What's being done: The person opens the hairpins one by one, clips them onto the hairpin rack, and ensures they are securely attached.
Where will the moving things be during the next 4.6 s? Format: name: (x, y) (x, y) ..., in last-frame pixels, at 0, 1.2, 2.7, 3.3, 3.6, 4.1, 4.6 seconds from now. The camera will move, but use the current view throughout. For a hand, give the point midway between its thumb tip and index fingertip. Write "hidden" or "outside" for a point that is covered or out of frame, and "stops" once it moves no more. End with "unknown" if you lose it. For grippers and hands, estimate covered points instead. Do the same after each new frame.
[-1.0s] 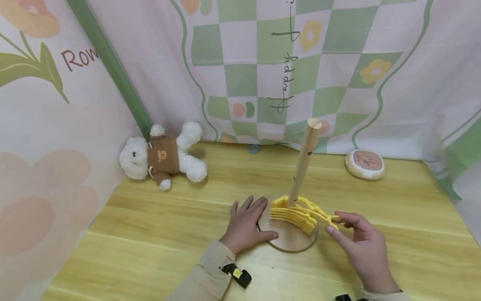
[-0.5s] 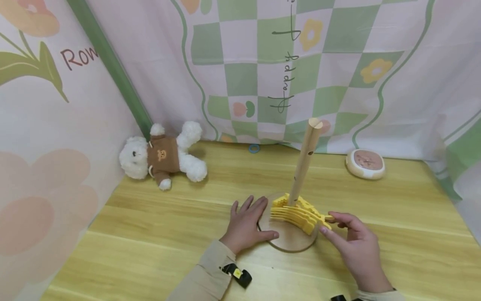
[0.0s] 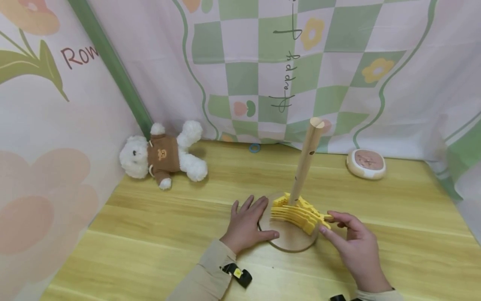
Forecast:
yellow plastic hairpin: (310, 209) (309, 208) (304, 207) (301, 207) stops
right hand: (335, 222) (335, 219) (329, 218) (326, 217) (324, 217) (324, 215) (323, 213)

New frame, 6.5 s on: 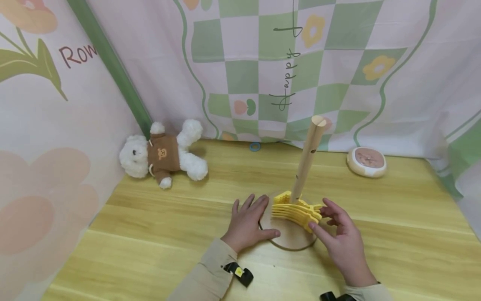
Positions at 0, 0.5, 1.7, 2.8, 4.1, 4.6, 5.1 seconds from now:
right hand: (326, 211) (328, 214) (325, 215) (322, 217) (319, 218) stops

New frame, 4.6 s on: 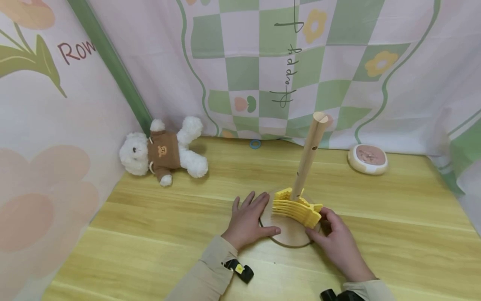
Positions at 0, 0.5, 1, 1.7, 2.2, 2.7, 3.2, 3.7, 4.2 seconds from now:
right hand: (319, 219) (319, 218) (318, 217) (317, 212) (317, 212) (317, 211) (318, 211) (322, 208) (317, 218)

